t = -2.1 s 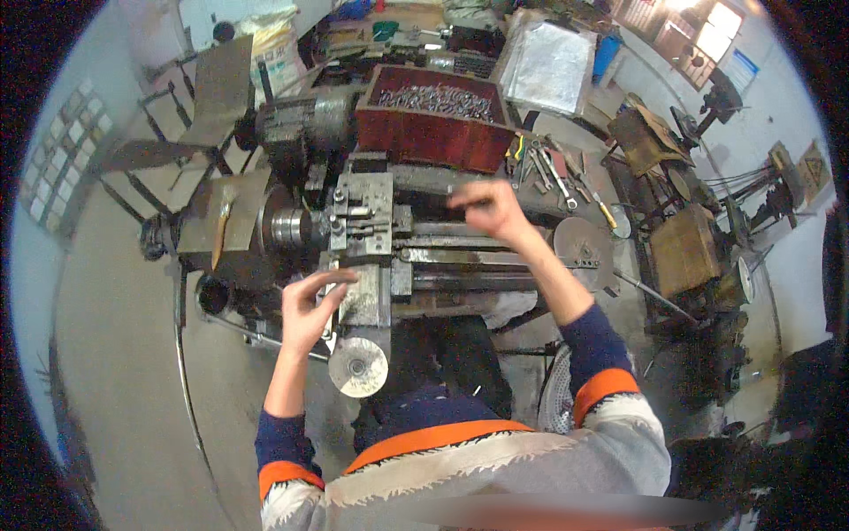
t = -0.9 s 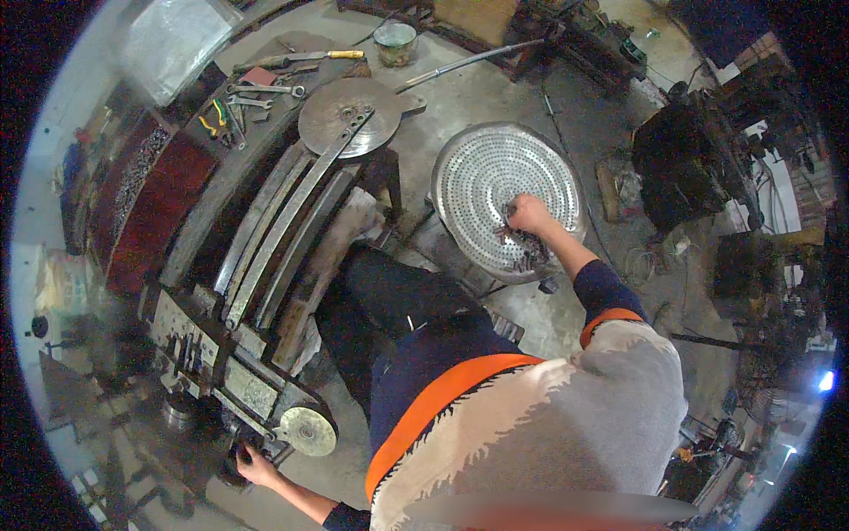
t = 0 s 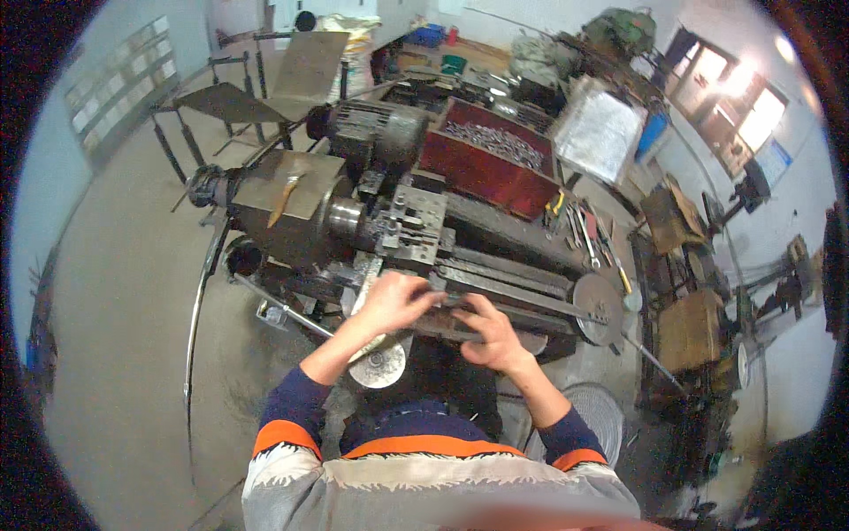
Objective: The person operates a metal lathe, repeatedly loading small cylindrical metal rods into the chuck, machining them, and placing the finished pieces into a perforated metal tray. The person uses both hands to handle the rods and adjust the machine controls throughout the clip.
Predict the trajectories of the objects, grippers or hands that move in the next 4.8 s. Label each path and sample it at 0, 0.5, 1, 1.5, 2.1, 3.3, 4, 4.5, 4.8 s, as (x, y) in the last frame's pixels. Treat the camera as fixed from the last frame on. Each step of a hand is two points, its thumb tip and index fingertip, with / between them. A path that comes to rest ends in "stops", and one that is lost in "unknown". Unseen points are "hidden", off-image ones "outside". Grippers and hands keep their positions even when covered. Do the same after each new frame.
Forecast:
long steel chuck clamping lever: (195, 312) (195, 312) (191, 332) (171, 301) (163, 301) stops
steel feed lever with white disc: (305, 321) (305, 321) (305, 321) (305, 321) (305, 321) (305, 327) (306, 326) (299, 325) (287, 369)
steel feed lever with dark disc: (650, 358) (650, 358) (650, 358) (650, 358) (650, 358) (622, 379) (615, 386) (636, 366) (630, 373)
metal lathe tool carriage: (414, 228) (414, 228) (414, 228) (414, 228) (414, 228) (404, 232) (400, 231) (411, 229) (406, 244)
small cylindrical metal rod: (444, 300) (398, 282) (370, 225) stops
left hand: (440, 296)/(423, 296) (398, 280)/(393, 287) (187, 345)/(172, 331) (158, 351)/(155, 346) (245, 317)/(236, 310) (249, 275)/(247, 278) (250, 275)/(246, 280) (235, 282)/(232, 282) (211, 367)/(206, 364)
right hand: (468, 346)/(456, 313) (413, 318)/(402, 297) (381, 238)/(373, 230) (380, 238)/(372, 229) (433, 249)/(417, 226) (624, 403)/(629, 402) (614, 412)/(621, 413) (633, 369)/(643, 370) (629, 383)/(638, 382)

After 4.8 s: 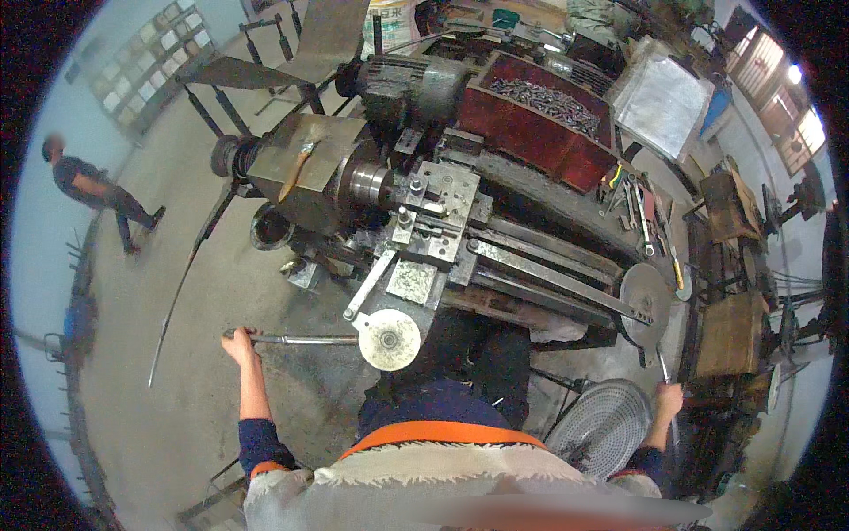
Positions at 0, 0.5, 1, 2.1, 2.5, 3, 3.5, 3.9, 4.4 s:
long steel chuck clamping lever: (184, 276) (184, 276) (184, 276) (184, 276) (179, 277) (216, 278) (192, 304) (192, 304) (196, 287)
steel feed lever with dark disc: (666, 377) (654, 384) (675, 363) (684, 382) stops
small cylindrical metal rod: (404, 190) (404, 190) (404, 190) (404, 190) (406, 183) (396, 183) (379, 207) (381, 224) (404, 183)
left hand: (239, 328)/(235, 326) (239, 324)/(233, 320) (238, 343)/(234, 344) (300, 275)/(295, 271) (180, 264)/(175, 266) (234, 305)/(218, 312) (358, 205)/(378, 212) (372, 226)/(374, 233) (216, 266)/(208, 256)
right hand: (662, 388)/(672, 389) (645, 403)/(650, 410) (676, 372)/(682, 376) (638, 328)/(643, 314) (414, 191)/(409, 176) (399, 197)/(404, 185) (388, 246)/(374, 225) (396, 258)/(378, 242) (408, 192)/(414, 187)

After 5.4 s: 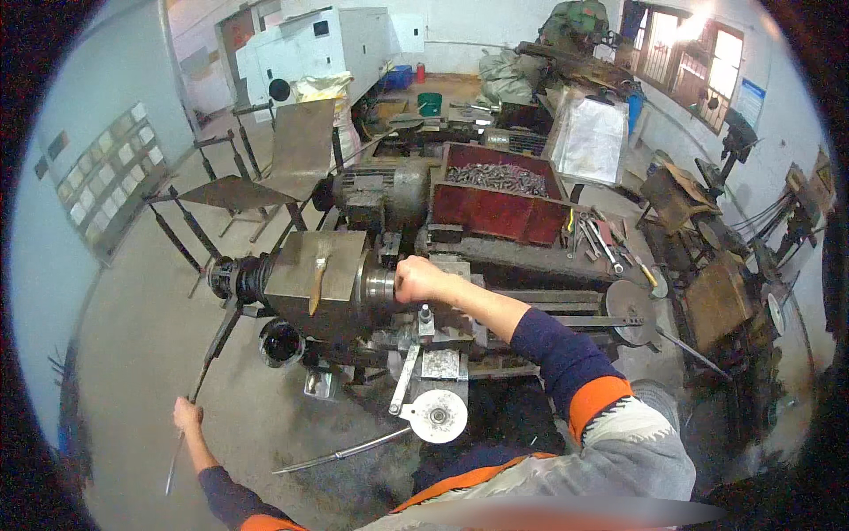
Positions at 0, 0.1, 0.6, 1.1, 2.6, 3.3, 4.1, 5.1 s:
long steel chuck clamping lever: (203, 374) (210, 373) (233, 378) stops
steel feed lever with white disc: (352, 451) (352, 451) (352, 451) (352, 451) (350, 437) (350, 431) (361, 399) (350, 393)
steel feed lever with dark disc: (687, 348) (687, 348) (687, 348) (689, 349) (665, 377) (675, 354) (663, 365) (692, 344)
metal lathe tool carriage: (447, 305) (447, 305) (447, 305) (447, 305) (441, 302) (447, 297) (444, 283) (444, 285)
left hand: (193, 405)/(185, 399) (211, 385)/(201, 372) (308, 379)/(303, 372) (265, 429)/(260, 423) (262, 423)/(261, 421) (268, 421)/(257, 421) (285, 357)/(274, 351) (311, 389)/(302, 386)
right hand: (404, 293)/(403, 288) (407, 294)/(404, 290) (569, 299)/(564, 287) (676, 351)/(680, 337) (666, 399)/(675, 397) (678, 363)/(684, 363) (666, 384)/(675, 385) (636, 393)/(645, 381)

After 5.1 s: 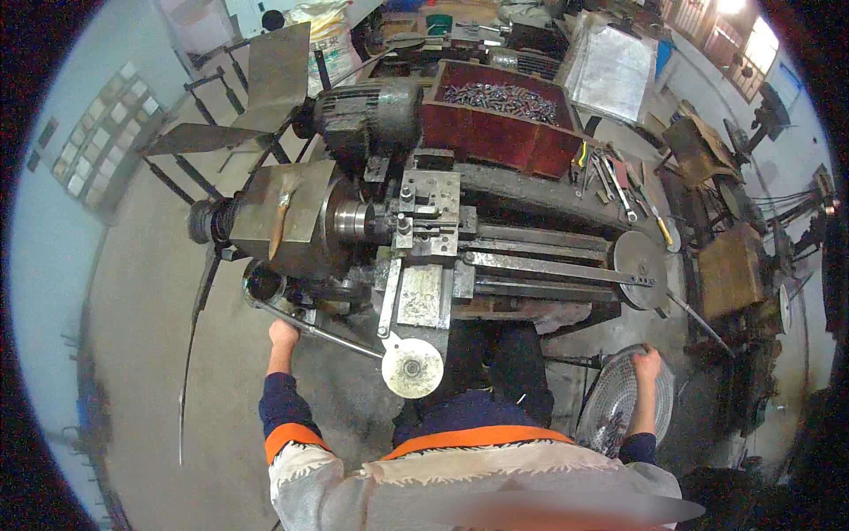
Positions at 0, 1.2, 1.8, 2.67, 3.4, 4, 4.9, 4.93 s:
long steel chuck clamping lever: (192, 329) (227, 351) stops
small cylindrical metal rod: hidden (367, 220) (484, 311) (538, 140) hidden hidden hidden hidden
small cylindrical metal rod: hidden hidden hidden hidden hidden (618, 421) (628, 381) (620, 370)
left hand: (297, 325)/(288, 322) (249, 374)/(228, 382) (481, 321)/(494, 298) (393, 310)/(396, 304) (337, 305)/(329, 296) (340, 303)/(329, 297) (350, 297)/(348, 289) (361, 296)/(359, 288)
right hand: (634, 356)/(645, 344) (384, 239)/(384, 224) (512, 351)/(487, 324) (543, 194)/(529, 171) (646, 403)/(648, 398) (614, 427)/(619, 423) (614, 403)/(622, 383) (607, 397)/(613, 375)

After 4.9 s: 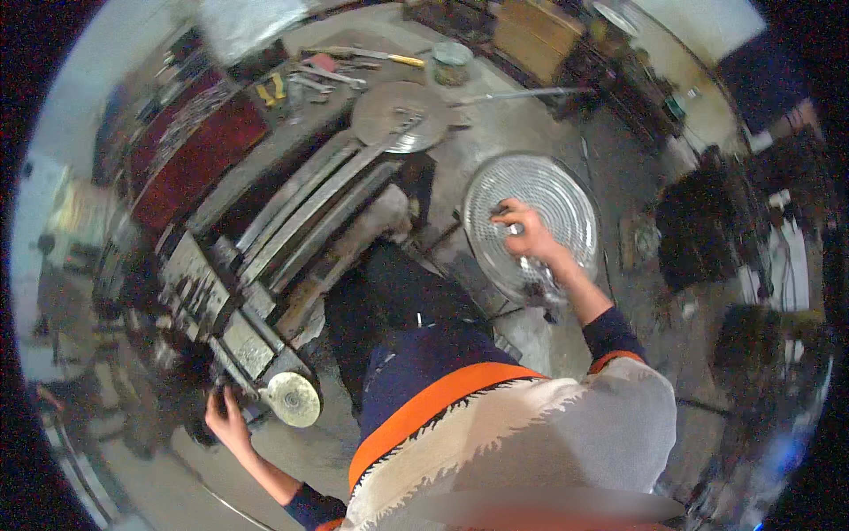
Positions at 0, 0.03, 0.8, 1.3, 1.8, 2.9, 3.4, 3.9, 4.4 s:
long steel chuck clamping lever: (225, 502) (225, 502) (225, 502) (225, 502) (225, 502) (244, 501) (240, 502) (216, 508) (219, 513)
small cylindrical metal rod: (497, 212) (476, 214) (234, 352) (183, 355) (198, 366) (180, 313) (183, 319) (181, 311) (184, 323)
left hand: (223, 391)/(219, 386) (224, 385)/(220, 380) (230, 351)/(243, 352) (204, 410)/(204, 405) (199, 369)/(215, 362) (272, 508)/(268, 516) (272, 513)/(265, 517) outside (252, 426)/(251, 426)
right hand: (505, 243)/(494, 220) (488, 247)/(473, 225) (273, 353)/(249, 358) (206, 343)/(194, 355) (228, 351)/(205, 367) (191, 313)/(188, 306) (190, 316)/(187, 310) (190, 311)/(188, 308) (278, 218)/(256, 216)

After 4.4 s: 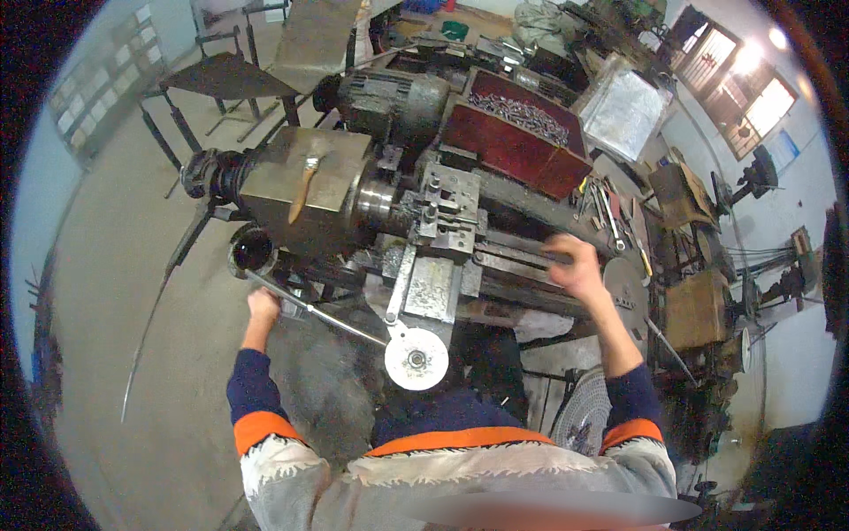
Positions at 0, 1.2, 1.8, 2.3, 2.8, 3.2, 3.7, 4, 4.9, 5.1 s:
steel feed lever with white disc: (325, 317) (340, 322) (331, 319) (318, 366) (317, 366) (314, 373) (327, 381) stops
steel feed lever with dark disc: (669, 350) (639, 368) (647, 364) (653, 358) (642, 362) (654, 350) (668, 356) stops
metal lathe tool carriage: (448, 210) (454, 212) (458, 213) (459, 227) (454, 225) (455, 229) (446, 233) stops
left hand: (273, 299)/(270, 298) (266, 268)/(264, 268) (255, 263)/(256, 266) (230, 359)/(227, 357) (228, 358)/(222, 354) (225, 370)/(221, 370) (237, 327)/(229, 323) (286, 294)/(279, 291) (291, 300)/(284, 289) (260, 295)/(254, 284)
right hand: (556, 267)/(546, 248) (633, 388)/(639, 388) (636, 379)/(648, 379) (646, 371)/(654, 375) (636, 390)/(640, 393) (652, 370)/(659, 371) (630, 365)/(646, 356) (612, 368)/(617, 361) (457, 226)/(440, 197) (444, 213)/(436, 195)

